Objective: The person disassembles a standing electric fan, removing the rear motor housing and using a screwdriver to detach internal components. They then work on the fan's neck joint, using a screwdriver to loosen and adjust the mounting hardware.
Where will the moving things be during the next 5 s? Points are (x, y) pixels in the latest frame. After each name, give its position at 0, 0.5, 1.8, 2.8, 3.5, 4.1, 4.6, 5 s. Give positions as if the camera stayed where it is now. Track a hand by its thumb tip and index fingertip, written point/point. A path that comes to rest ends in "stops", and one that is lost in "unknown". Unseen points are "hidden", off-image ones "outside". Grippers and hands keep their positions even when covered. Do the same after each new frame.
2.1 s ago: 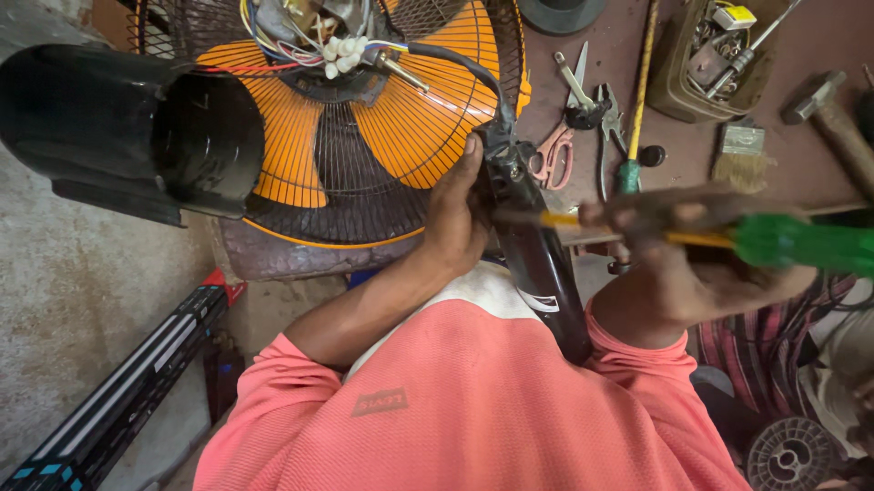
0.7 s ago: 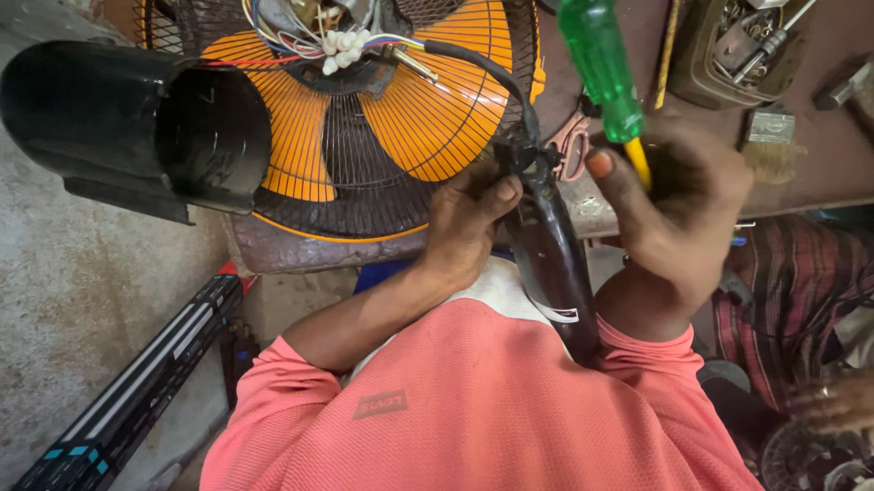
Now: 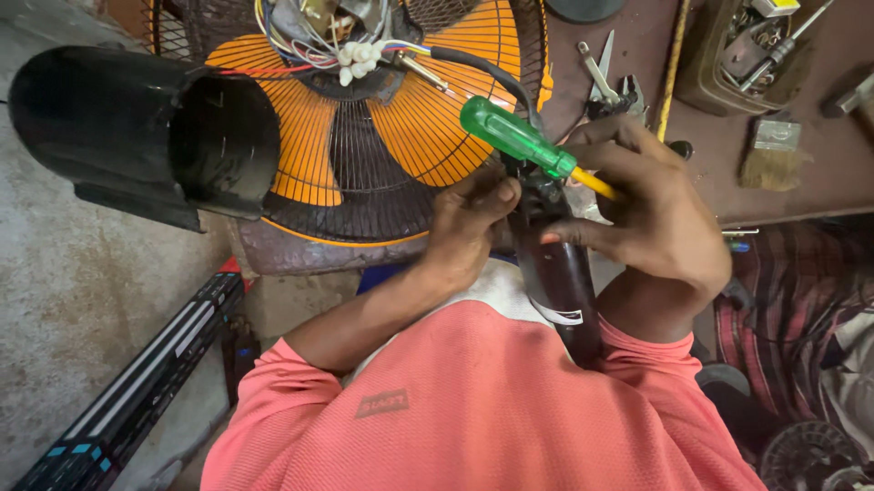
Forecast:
green-handled screwdriver with yellow shaft: (574, 173) (578, 160) (556, 160) (562, 158) (557, 152) (561, 146) (553, 153) (566, 199)
black fan stand column with neck joint: (553, 259) (557, 259) (556, 261) (553, 262) (548, 255) (548, 250) (539, 213) (542, 222)
left hand: (510, 191)/(509, 179) (489, 191)/(493, 180) (476, 200)/(454, 162) (485, 197)/(478, 180) (485, 198)/(448, 186) (502, 197)/(446, 209) (497, 176)/(446, 188) (497, 168)/(448, 183)
right hand: (550, 242)/(558, 156) (553, 239)/(569, 155) (541, 238)/(551, 151) (543, 234)/(551, 151) (537, 234)/(548, 147) (537, 227)/(558, 147) (505, 232)/(552, 135) (511, 276)/(581, 197)

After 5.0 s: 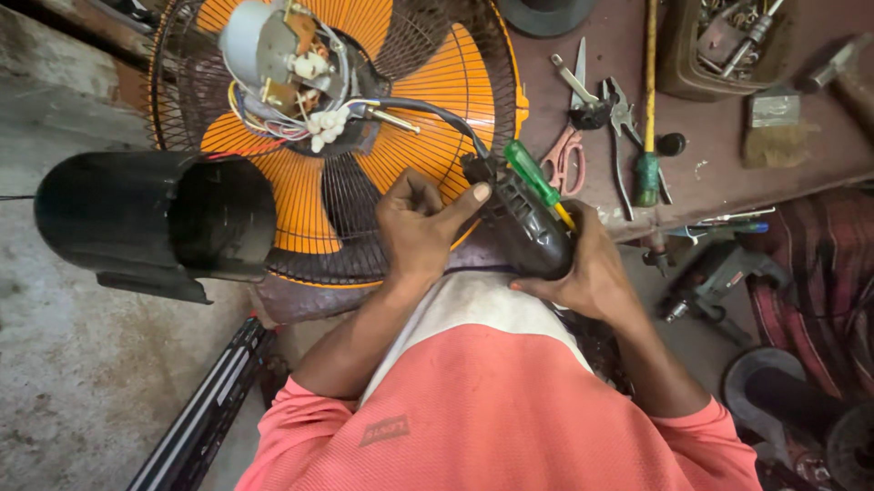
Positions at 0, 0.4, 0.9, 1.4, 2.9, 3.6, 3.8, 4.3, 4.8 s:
green-handled screwdriver with yellow shaft: (554, 205) (564, 189) (576, 169) (588, 149) (775, 213) (742, 222) (765, 215) (621, 144) (573, 139)
black fan stand column with neck joint: (533, 232) (544, 236) (587, 245) (584, 256) (582, 266) (576, 273) (572, 267) (575, 281) (575, 270)
left hand: (479, 189)/(434, 211) (493, 184)/(454, 199) (565, 227)/(517, 148) (590, 222)/(560, 159) (603, 229)/(554, 162) (601, 235)/(576, 185) (592, 225)/(575, 164) (581, 246)/(571, 214) (559, 262)/(581, 173)
right hand: (514, 287)/(569, 199) (527, 291)/(577, 207) (621, 251)/(563, 221) (591, 221)/(577, 207) (792, 193)/(855, 175) (703, 200)/(735, 191) (766, 183)/(782, 184) (608, 151)/(624, 145) (594, 320)/(583, 195)

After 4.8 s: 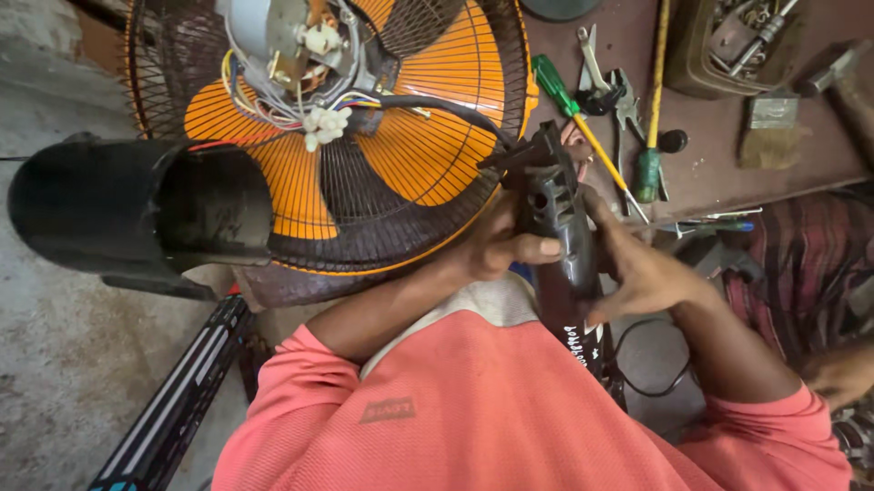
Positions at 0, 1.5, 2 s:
black fan stand column with neck joint: (565, 259) (519, 270) (511, 276)
left hand: (550, 251)/(579, 157) (481, 261)/(482, 198) (474, 276)/(470, 210)
right hand: (581, 310)/(579, 181) (500, 299)/(541, 238) (494, 304)/(531, 245)

